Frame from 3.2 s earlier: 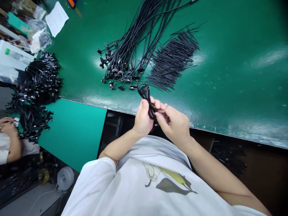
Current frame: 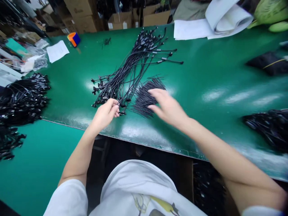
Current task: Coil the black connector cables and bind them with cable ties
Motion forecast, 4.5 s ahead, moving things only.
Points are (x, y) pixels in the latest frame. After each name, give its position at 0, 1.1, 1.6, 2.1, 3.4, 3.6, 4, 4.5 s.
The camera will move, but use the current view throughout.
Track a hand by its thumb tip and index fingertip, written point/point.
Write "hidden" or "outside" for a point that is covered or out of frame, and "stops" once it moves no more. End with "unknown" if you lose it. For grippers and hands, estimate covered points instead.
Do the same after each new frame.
black connector cable: (133, 78) (132, 86) (169, 113) (156, 150) (138, 116) (126, 111) (143, 135) (145, 129)
left hand: (118, 107)/(119, 107) (104, 117)/(107, 123) (99, 125)/(99, 126) (123, 125)/(115, 125) (110, 120)/(114, 127) (110, 117)/(117, 119) (141, 139)/(142, 142) (142, 136)/(140, 143)

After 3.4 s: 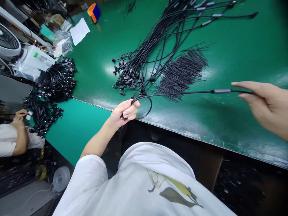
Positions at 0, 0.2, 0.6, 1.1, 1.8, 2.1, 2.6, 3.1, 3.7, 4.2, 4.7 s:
black connector cable: (166, 94) (150, 90) (170, 114) (173, 110) (164, 116) (161, 120) (170, 119) (173, 122) (179, 122) (179, 120) (159, 107)
left hand: (132, 98)/(136, 105) (133, 94)/(140, 97) (168, 117)/(168, 123) (167, 116)/(164, 125) (159, 118)/(156, 125) (158, 126)/(156, 130) (171, 129)/(173, 125) (174, 124)/(175, 131) (183, 123)/(178, 129) (176, 124)/(174, 126) (165, 109)/(163, 115)

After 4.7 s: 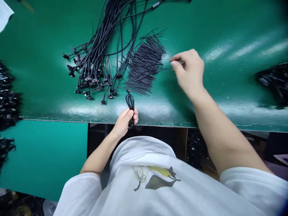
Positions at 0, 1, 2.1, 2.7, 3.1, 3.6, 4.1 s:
black connector cable: (131, 109) (141, 113) (147, 117) (138, 115) (137, 130) (136, 130) (139, 122)
black cable tie: (175, 62) (146, 117) (143, 121) (138, 115) (137, 126) (137, 127) (139, 125)
left hand: (137, 111)/(137, 115) (143, 115)/(147, 111) (146, 122)/(144, 109) (136, 116)/(143, 109) (138, 120)/(145, 120) (134, 117)/(146, 116) (148, 131)/(148, 118)
right hand: (168, 65)/(165, 67) (149, 121)/(146, 119) (149, 128)/(148, 124) (141, 117)/(143, 122) (141, 127)/(146, 131) (139, 128)/(147, 133) (140, 124)/(146, 118)

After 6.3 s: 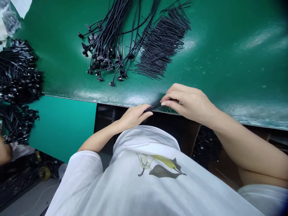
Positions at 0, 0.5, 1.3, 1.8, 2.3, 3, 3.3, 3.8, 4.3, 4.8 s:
black connector cable: (154, 106) (154, 105) (221, 77) hidden hidden hidden hidden hidden hidden hidden
black connector cable: hidden hidden hidden hidden (124, 37) outside (102, 63) (154, 77) (120, 70) (133, 96)
black cable tie: (153, 107) (152, 106) (223, 77) hidden hidden hidden hidden hidden hidden hidden
left hand: (152, 113)/(150, 113) (153, 111)/(152, 112) (118, 75)/(119, 69) (113, 72)/(114, 69) (104, 90)/(110, 86) (74, 87)/(79, 91) (85, 90)/(96, 87) (117, 99)/(126, 106) (94, 83)/(103, 74) (134, 101)/(137, 103)
right hand: (162, 102)/(162, 104) (160, 102)/(161, 103) (227, 84)/(223, 78) outside (126, 50)/(122, 52) unknown

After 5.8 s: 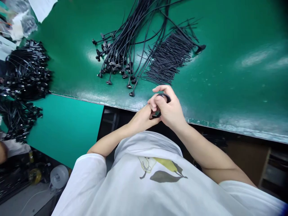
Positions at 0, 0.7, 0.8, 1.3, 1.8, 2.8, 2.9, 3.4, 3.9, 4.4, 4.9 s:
black connector cable: (158, 106) (159, 112) (159, 111) (161, 109) (164, 109) (151, 102) (152, 101) (163, 100) (161, 102) (161, 103) (157, 98)
black cable tie: hidden hidden hidden hidden hidden (191, 59) (193, 60) (156, 102) (154, 107) (154, 108) (156, 100)
left hand: (161, 119)/(159, 109) (147, 104)/(167, 121) (148, 102)/(165, 120) (162, 103)/(166, 115) (166, 108)/(168, 115) (155, 101)/(156, 107) (156, 101)/(157, 104) (159, 104)/(164, 95) (155, 106)/(159, 98) (153, 109)/(161, 100) (155, 98)/(161, 97)
right hand: (152, 97)/(155, 96) (170, 90)/(159, 97) (169, 88)/(160, 95) (172, 87)/(164, 95) (171, 86)/(165, 94) (194, 59)/(192, 64) (197, 62)/(195, 63) (160, 110)/(157, 111) (159, 110)/(161, 109) (159, 108)/(162, 111) (158, 99)/(158, 105)

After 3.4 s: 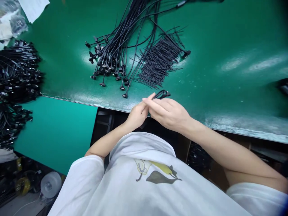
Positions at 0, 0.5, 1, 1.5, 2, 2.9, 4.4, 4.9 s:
black connector cable: (154, 101) (153, 103) (152, 104) (148, 99) (145, 109) (151, 103) (281, 81) outside
black connector cable: hidden hidden hidden hidden hidden hidden (160, 28) (134, 14)
black cable tie: (148, 103) (146, 108) (146, 108) (148, 101) (145, 110) (151, 105) hidden hidden
left hand: (151, 105)/(155, 96) (147, 107)/(151, 99) (145, 109)/(152, 101) (146, 99)/(152, 98) (146, 109)/(156, 107) (152, 105)/(156, 101) (130, 91)/(130, 82) (123, 78)/(119, 77)
right hand: (151, 111)/(149, 111) (150, 110)/(152, 110) (150, 109)/(153, 112) (149, 100)/(150, 106) (146, 109)/(151, 116) (153, 100)/(154, 109) (274, 86)/(276, 80) outside

